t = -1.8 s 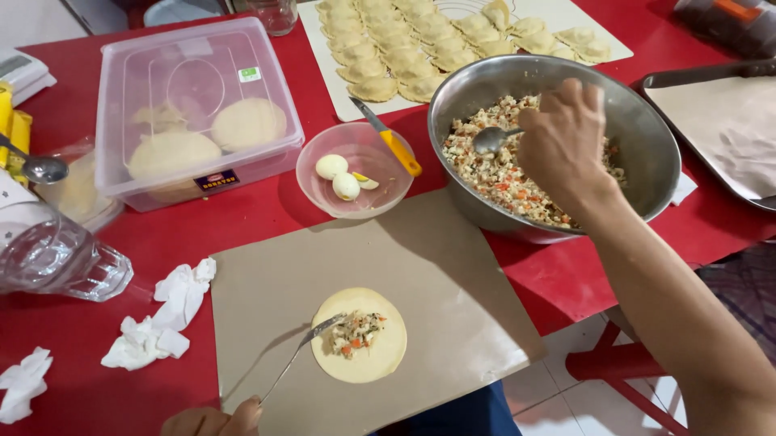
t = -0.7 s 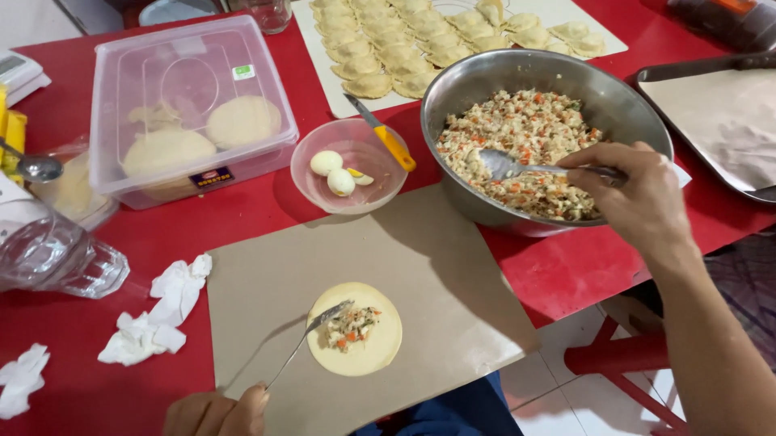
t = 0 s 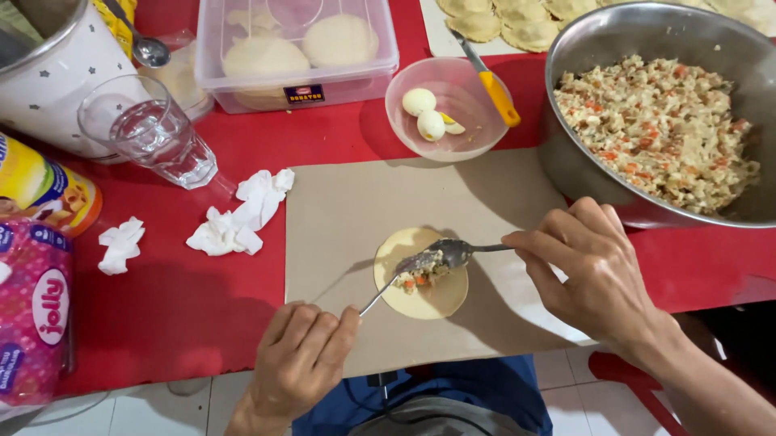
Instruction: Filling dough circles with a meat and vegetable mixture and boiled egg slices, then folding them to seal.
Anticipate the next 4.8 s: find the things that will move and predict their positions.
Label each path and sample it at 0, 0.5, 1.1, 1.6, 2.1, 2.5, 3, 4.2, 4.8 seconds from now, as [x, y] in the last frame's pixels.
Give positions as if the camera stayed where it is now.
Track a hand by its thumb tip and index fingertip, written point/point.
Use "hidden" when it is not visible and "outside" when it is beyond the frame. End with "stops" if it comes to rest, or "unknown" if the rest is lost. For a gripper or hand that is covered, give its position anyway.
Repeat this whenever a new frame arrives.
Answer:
large metal spoon: [489, 248] [492, 246] [495, 242] [510, 239] [568, 189] [680, 153] [676, 165] stops
small thin metal spoon: [389, 283] [379, 292] [382, 292] [377, 294] [374, 275] [569, 152] [587, 148] stops
boiled egg wedge: [451, 124] [451, 124] [451, 124] [451, 124] [451, 124] [451, 124] hidden hidden [468, 106]
left hand: [343, 318]/[354, 314] [330, 325]/[344, 323] [338, 325]/[348, 326] [331, 320]/[340, 328] [328, 319]/[331, 313] [537, 168]/[524, 178] [495, 60]/[497, 67] [456, 137]/[451, 124] [459, 122]/[462, 107]
right hand: [525, 240]/[508, 240] [526, 238]/[508, 236] [526, 233]/[510, 230] [548, 238]/[529, 230] [617, 207]/[609, 186] [755, 169]/[713, 161] [500, 214]/[484, 198] [477, 127]/[498, 77] [504, 119]/[512, 60]

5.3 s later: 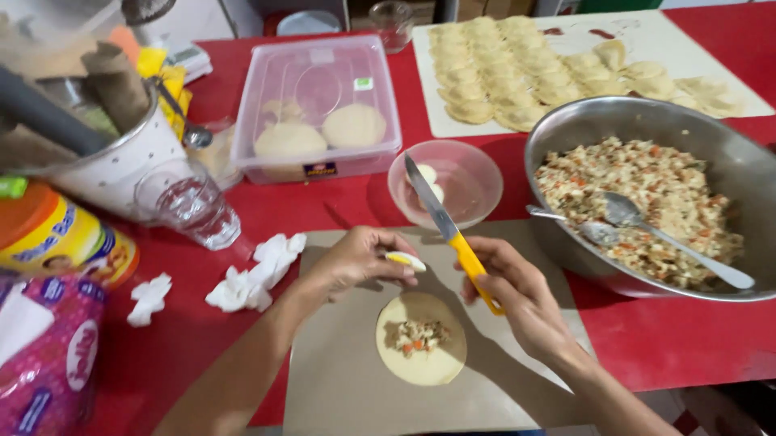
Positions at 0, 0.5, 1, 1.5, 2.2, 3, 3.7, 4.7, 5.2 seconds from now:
yellow-handled knife: [457, 240] [448, 331] [452, 345] stops
boiled egg wedge: [405, 259] [388, 317] [383, 323] [381, 325] [380, 325] [383, 326] [385, 326] [387, 322] [392, 323]
left hand: [417, 272]/[416, 262] [408, 334]/[422, 311] [403, 338]/[418, 319] stops
right hand: [477, 276]/[461, 247] [495, 348]/[468, 331] [505, 370]/[474, 350] [505, 366]/[473, 348] [503, 367]/[472, 350] [512, 364]/[474, 352] [515, 368]/[473, 352] [515, 364]/[469, 347] [513, 363]/[467, 349]

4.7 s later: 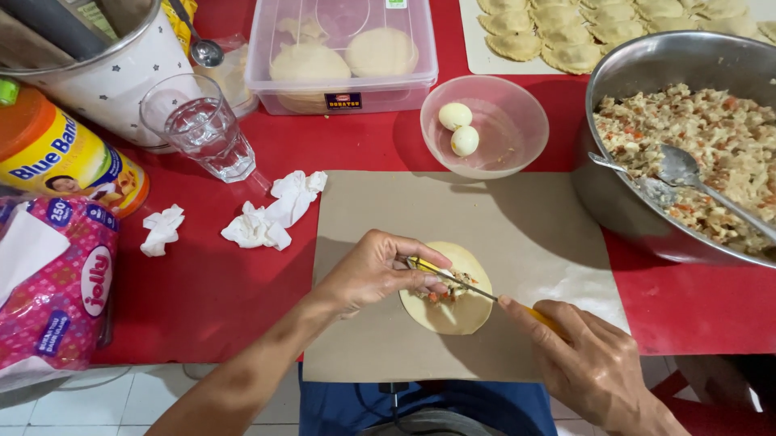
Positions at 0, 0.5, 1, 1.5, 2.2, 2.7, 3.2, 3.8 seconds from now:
yellow-handled knife: [493, 298] [493, 297] [492, 293] [492, 291] [498, 290] [515, 294] [505, 155] [507, 114]
boiled egg wedge: [429, 268] [432, 269] [432, 268] [429, 267] [431, 262] [432, 259] [425, 262] [423, 248]
left hand: [441, 285]/[453, 266] [441, 286]/[452, 268] [440, 288]/[452, 266] [440, 288]/[452, 265] [436, 286]/[452, 257] [436, 283]/[451, 254] [428, 284]/[440, 252] [430, 272]/[441, 238]
right hand: [555, 319]/[508, 299] [550, 318]/[505, 301] [528, 314]/[504, 298] [531, 315]/[502, 297] [541, 308]/[511, 298] [549, 306]/[528, 288] [528, 190]/[518, 156] [480, 209]/[479, 197]

